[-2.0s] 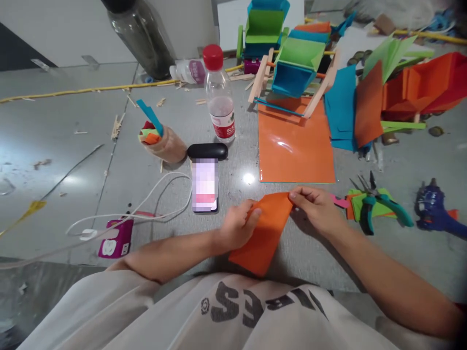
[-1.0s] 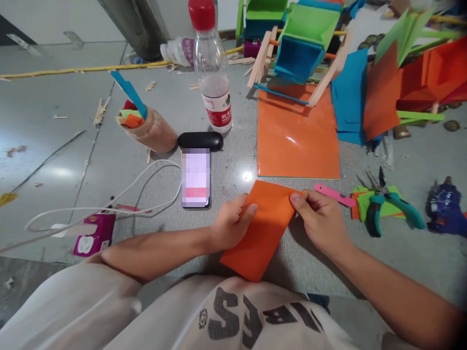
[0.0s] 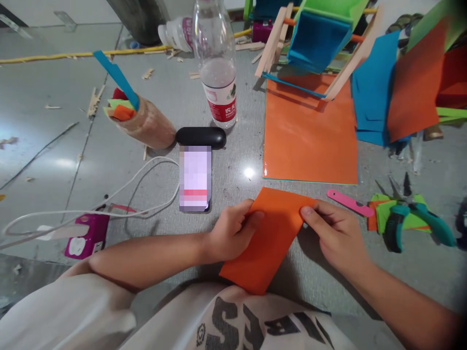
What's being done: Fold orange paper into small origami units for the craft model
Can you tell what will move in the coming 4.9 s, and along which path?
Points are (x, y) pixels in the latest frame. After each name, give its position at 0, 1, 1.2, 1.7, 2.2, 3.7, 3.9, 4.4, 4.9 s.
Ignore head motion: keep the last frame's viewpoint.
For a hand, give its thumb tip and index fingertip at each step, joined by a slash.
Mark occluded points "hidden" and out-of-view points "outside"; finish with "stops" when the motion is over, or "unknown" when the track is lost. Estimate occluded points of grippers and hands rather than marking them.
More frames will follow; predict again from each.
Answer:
folded orange paper: (267, 238) (268, 240) (280, 243) (287, 227) (283, 224) (281, 201) (280, 197) (268, 180) (291, 201)
left hand: (262, 212)/(253, 224) (266, 214)/(257, 222) (272, 210)/(268, 216) (291, 196)/(282, 194) (279, 195)/(276, 195) (277, 193)/(267, 182) (274, 190)/(264, 180) (257, 178)/(251, 168) (284, 198)/(275, 182)
right hand: (298, 206)/(301, 226) (306, 200)/(306, 223) (320, 196)/(326, 225) (314, 196)/(323, 217) (315, 205)/(311, 220) (300, 208)/(305, 223) (294, 205)/(305, 224) (287, 213)/(296, 226) (307, 218)/(304, 203)

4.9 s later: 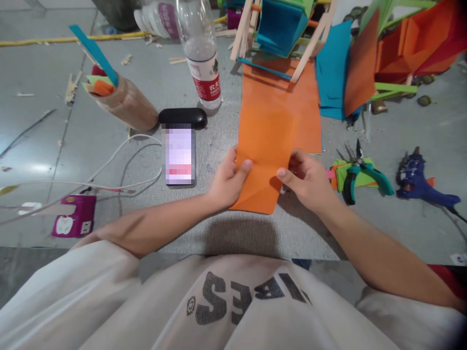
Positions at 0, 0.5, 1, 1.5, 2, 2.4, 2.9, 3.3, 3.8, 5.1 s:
folded orange paper: (263, 163) (291, 150) (292, 151) (294, 152) (302, 150) (302, 151) (299, 150) (302, 148) (302, 144) (277, 163)
left hand: (254, 157)/(250, 152) (268, 179)/(263, 181) (274, 186)/(261, 182) (279, 197)/(271, 186) (271, 193)/(268, 166) (270, 190)/(266, 163) (268, 184)/(264, 162) (271, 187)/(265, 164) (273, 189)/(263, 163) (261, 175)/(261, 169)
right hand: (271, 169)/(276, 167) (290, 151)/(287, 149) (280, 161)/(292, 153) (283, 158)/(299, 152) (310, 147)/(310, 150) (303, 149)/(299, 147) (284, 159)/(288, 156) (283, 159)/(289, 155) (276, 164)/(287, 153) (257, 180)/(264, 170)

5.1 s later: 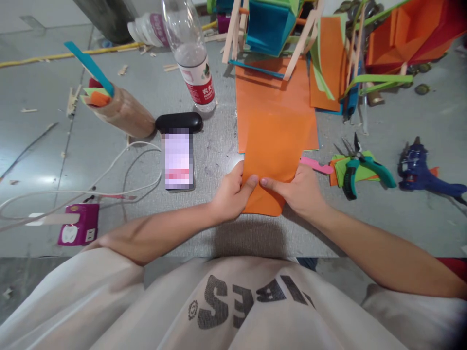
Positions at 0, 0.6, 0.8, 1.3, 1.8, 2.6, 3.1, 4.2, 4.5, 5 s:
folded orange paper: (274, 161) (275, 182) (264, 196) (263, 200) (257, 199) (255, 193) (249, 178) (233, 155) (237, 158) (259, 180)
left hand: (259, 174)/(259, 169) (263, 183)/(265, 174) (260, 174)/(261, 171) (259, 170)/(259, 179) (255, 167)/(256, 174) (246, 160)/(249, 167) (231, 150)/(234, 160) (207, 137)/(215, 138) (213, 139)/(221, 143) (254, 164)/(250, 160)
right hand: (254, 180)/(261, 169) (273, 161)/(279, 159) (260, 175)/(267, 171) (265, 166)/(270, 173) (283, 151)/(282, 171) (274, 159)/(281, 179) (264, 168)/(272, 184) (266, 174)/(285, 189) (270, 179)/(291, 185) (265, 165)/(278, 176)

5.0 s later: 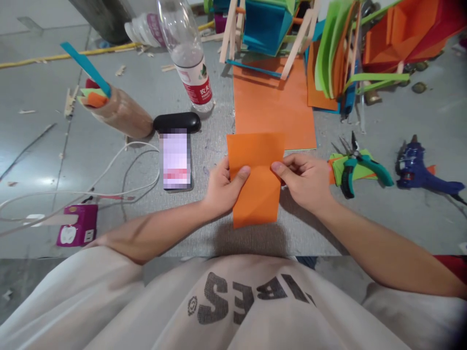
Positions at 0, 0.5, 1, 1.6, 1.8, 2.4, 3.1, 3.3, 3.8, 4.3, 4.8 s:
folded orange paper: (256, 179) (263, 184) (265, 190) (264, 193) (264, 188) (263, 179) (275, 199) (273, 204) (273, 205) (271, 208) (258, 191)
left hand: (251, 163)/(247, 160) (248, 162)/(246, 159) (250, 164)/(249, 162) (242, 168)/(245, 175) (253, 169)/(246, 171) (260, 173)/(246, 166) (271, 184)/(259, 187) (273, 189)/(263, 186) (271, 182)/(265, 184) (272, 186)/(264, 187) (274, 185)/(258, 184)
right hand: (262, 164)/(275, 175) (268, 160)/(272, 162) (270, 156)/(269, 161) (278, 160)/(270, 169) (272, 168)/(266, 163) (272, 161)/(270, 152) (282, 168)/(270, 171) (280, 184)/(274, 192) (279, 184)/(271, 191) (276, 209)/(268, 208) (260, 195)/(267, 178)

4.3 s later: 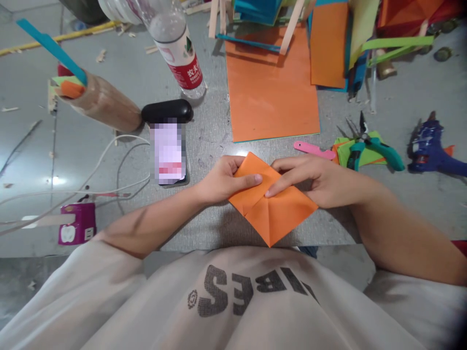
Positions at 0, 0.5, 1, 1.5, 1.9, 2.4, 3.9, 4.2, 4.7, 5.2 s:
folded orange paper: (270, 200) (256, 183) (253, 182) (258, 184) (270, 189) (259, 185) (250, 191) (257, 189) (258, 183) (257, 178)
left hand: (271, 177)/(263, 178) (273, 176)/(257, 175) (249, 163)/(249, 179) (244, 158)/(244, 171) (252, 152)/(251, 172) (269, 173)/(259, 172) (266, 189)/(245, 189) (248, 202)/(258, 185) (255, 182)/(256, 178) (244, 174)/(250, 165)
right hand: (275, 201)/(267, 200) (257, 187)/(266, 168) (253, 192)/(260, 165) (270, 177)/(265, 168) (276, 173)/(268, 175) (271, 170)/(266, 173) (260, 188)/(263, 182) (266, 173)/(273, 175) (266, 177)/(271, 177) (255, 182)/(262, 176)

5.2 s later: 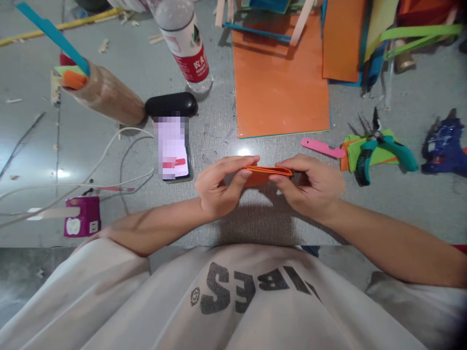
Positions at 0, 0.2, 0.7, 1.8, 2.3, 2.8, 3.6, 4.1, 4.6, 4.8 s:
folded orange paper: (264, 176) (264, 177) (264, 179) (259, 184) (258, 183) (253, 186) (256, 190) (263, 191) (264, 180) (264, 178)
left hand: (251, 171)/(257, 162) (252, 171)/(259, 165) (248, 175)/(251, 169) (240, 181)/(244, 172) (235, 183)/(241, 176) (230, 180)/(235, 179) (239, 184)/(236, 184) (247, 195)/(237, 191) (258, 180)/(253, 175) (256, 177)/(251, 172)
right hand: (262, 179)/(268, 173) (268, 183)/(268, 173) (268, 190)/(268, 176) (273, 191)/(273, 179) (272, 183)/(274, 177) (262, 195)/(263, 183) (273, 191)/(260, 179) (274, 185)/(271, 181) (275, 175)/(273, 170) (281, 171)/(276, 166)

